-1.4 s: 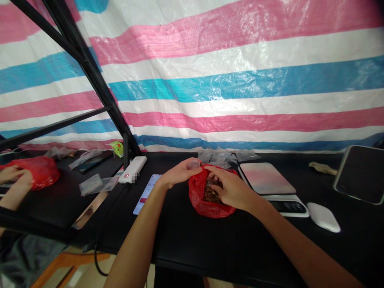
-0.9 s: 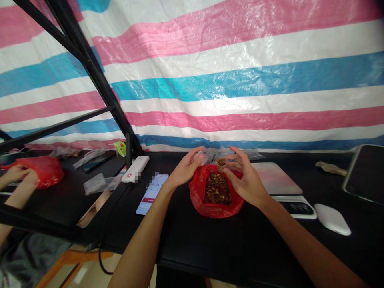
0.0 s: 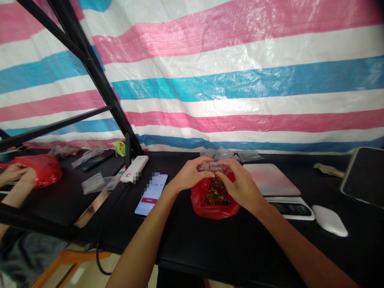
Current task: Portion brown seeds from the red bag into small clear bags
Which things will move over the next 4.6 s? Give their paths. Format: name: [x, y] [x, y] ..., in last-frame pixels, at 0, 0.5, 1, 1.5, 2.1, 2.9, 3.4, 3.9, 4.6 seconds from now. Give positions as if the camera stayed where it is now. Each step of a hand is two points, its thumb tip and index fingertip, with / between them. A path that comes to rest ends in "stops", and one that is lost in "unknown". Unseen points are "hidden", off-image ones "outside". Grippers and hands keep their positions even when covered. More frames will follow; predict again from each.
small clear zip bag: [206, 167] [209, 170] [211, 170] [212, 171] [215, 172] [211, 169] [197, 158] [202, 202] [196, 209]
small clear plastic scoop cup: [217, 168] [219, 170] [221, 169] [221, 169] [224, 168] [220, 169] [221, 190] [225, 195] [213, 188]
left hand: [215, 175]/[215, 162] [219, 181]/[218, 164] [220, 183]/[220, 164] [224, 182]/[222, 166] [225, 182]/[220, 174] [222, 178]/[218, 169] [205, 158]/[202, 158] [212, 201]/[204, 199] [200, 205]/[197, 203]
right hand: [219, 171]/[216, 165] [215, 174]/[218, 168] [222, 170]/[223, 166] [219, 172]/[218, 164] [223, 169]/[224, 162] [223, 172]/[218, 165] [224, 186]/[219, 186] [235, 196]/[226, 191] [219, 192]/[210, 184]

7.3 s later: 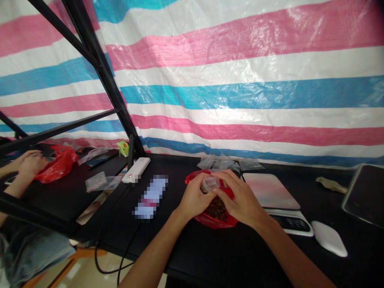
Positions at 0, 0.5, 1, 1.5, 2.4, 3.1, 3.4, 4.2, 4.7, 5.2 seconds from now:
small clear zip bag: [208, 186] [209, 187] [184, 180] [195, 212] [187, 201] [186, 201] [185, 198] [183, 200] [196, 197] [198, 200]
small clear plastic scoop cup: [213, 182] [215, 184] [215, 187] [218, 194] [214, 197] [215, 193] [220, 191] [216, 194] [211, 186] [202, 194]
left hand: [219, 189]/[216, 183] [219, 190]/[217, 180] [193, 175]/[189, 177] [204, 211]/[196, 213] [197, 199]/[191, 200] [195, 198]/[191, 199] [198, 197]/[193, 195] [194, 193]/[190, 190] [204, 196]/[199, 191] [206, 200]/[200, 191]
right hand: [217, 188]/[210, 176] [219, 187]/[210, 178] [222, 189]/[214, 183] [229, 198]/[211, 191] [221, 203]/[212, 196] [222, 200]/[215, 191] [227, 198]/[218, 190] [218, 198]/[211, 192] [217, 190]/[210, 180] [214, 198]/[199, 190]

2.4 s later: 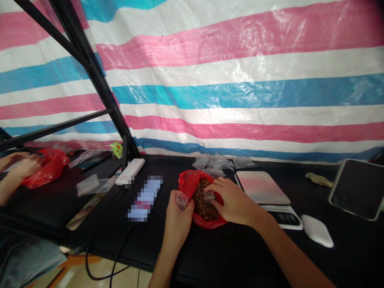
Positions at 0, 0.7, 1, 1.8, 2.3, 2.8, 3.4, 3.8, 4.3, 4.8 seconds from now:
small clear zip bag: [182, 201] [181, 200] [180, 197] [177, 199] [190, 196] [192, 199] [193, 200] [191, 199] [199, 189] [231, 172]
small clear plastic scoop cup: [209, 196] [210, 192] [214, 190] [210, 192] [205, 185] [196, 193] [199, 191] [201, 186] [211, 192] hidden
left hand: [192, 199]/[186, 199] [190, 197]/[186, 198] [192, 196]/[188, 195] [188, 192]/[184, 190] [199, 195]/[194, 191] [200, 199]/[195, 190] [199, 199]/[194, 189] [198, 199]/[193, 190] [204, 192]/[198, 178] [230, 189]/[219, 162]
right hand: [215, 201]/[206, 195] [216, 198]/[209, 189] [221, 196]/[213, 188] [213, 197]/[205, 190] [211, 188]/[204, 179] [208, 197]/[193, 189] [207, 194]/[194, 186] [209, 190]/[199, 181] [203, 201]/[200, 176] [226, 168]/[232, 166]

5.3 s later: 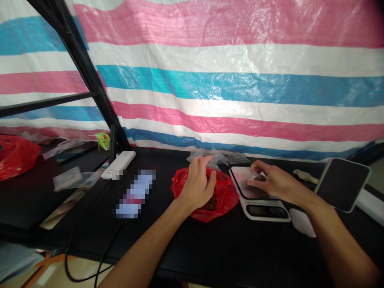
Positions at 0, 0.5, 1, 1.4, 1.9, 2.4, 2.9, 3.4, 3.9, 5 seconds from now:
small clear zip bag: [255, 178] [256, 180] [256, 180] [254, 178] [245, 180] [214, 189] [216, 188] [219, 186] [251, 175] [256, 178]
left hand: [213, 172]/[213, 157] [214, 174]/[217, 162] [209, 171]/[212, 160] [208, 169]/[212, 159] [180, 155]/[183, 151] [181, 155]/[184, 151] [182, 156]/[185, 152] stops
right hand: [247, 181]/[253, 175] [262, 168]/[257, 165] [263, 173]/[257, 165] [253, 181]/[251, 166] [239, 183]/[233, 172] [214, 192]/[201, 180] [214, 189]/[204, 175] [215, 187]/[206, 172] [246, 177]/[240, 169] [263, 184]/[249, 162]

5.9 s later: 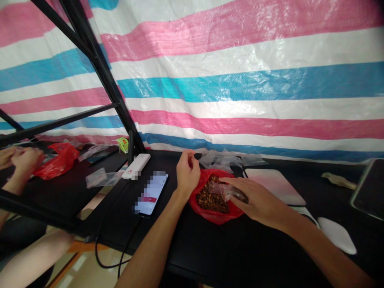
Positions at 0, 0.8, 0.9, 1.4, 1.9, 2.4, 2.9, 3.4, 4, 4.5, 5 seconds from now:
small clear zip bag: [232, 193] [235, 194] [236, 194] [239, 192] [267, 179] [272, 181] [271, 180] [273, 179] [241, 197] [239, 197] [264, 177]
right hand: [232, 196]/[219, 181] [234, 195]/[220, 181] [235, 195]/[221, 180] [234, 193]/[225, 180] [276, 184]/[258, 168] [294, 177]/[276, 167] [280, 184]/[264, 165] [271, 181]/[260, 170] [237, 198]/[225, 183] [236, 197]/[224, 184] [266, 179]/[253, 168]

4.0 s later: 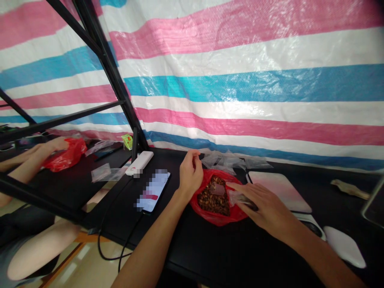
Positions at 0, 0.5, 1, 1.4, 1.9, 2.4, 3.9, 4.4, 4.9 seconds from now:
small clear zip bag: [243, 200] [241, 200] [267, 181] [273, 185] [273, 186] [271, 184] [226, 178] stops
left hand: [196, 158]/[200, 155] [195, 157]/[199, 154] [195, 157]/[199, 155] [194, 157]/[198, 154] [194, 157]/[198, 154] [195, 157]/[199, 154] [230, 173]/[226, 170] stops
right hand: [238, 201]/[226, 185] [237, 200]/[225, 185] [269, 183]/[256, 171] [285, 182]/[270, 167] [281, 187]/[264, 167] [279, 191]/[262, 169] [238, 175]/[243, 163] [239, 175]/[245, 163] [239, 174]/[242, 161]

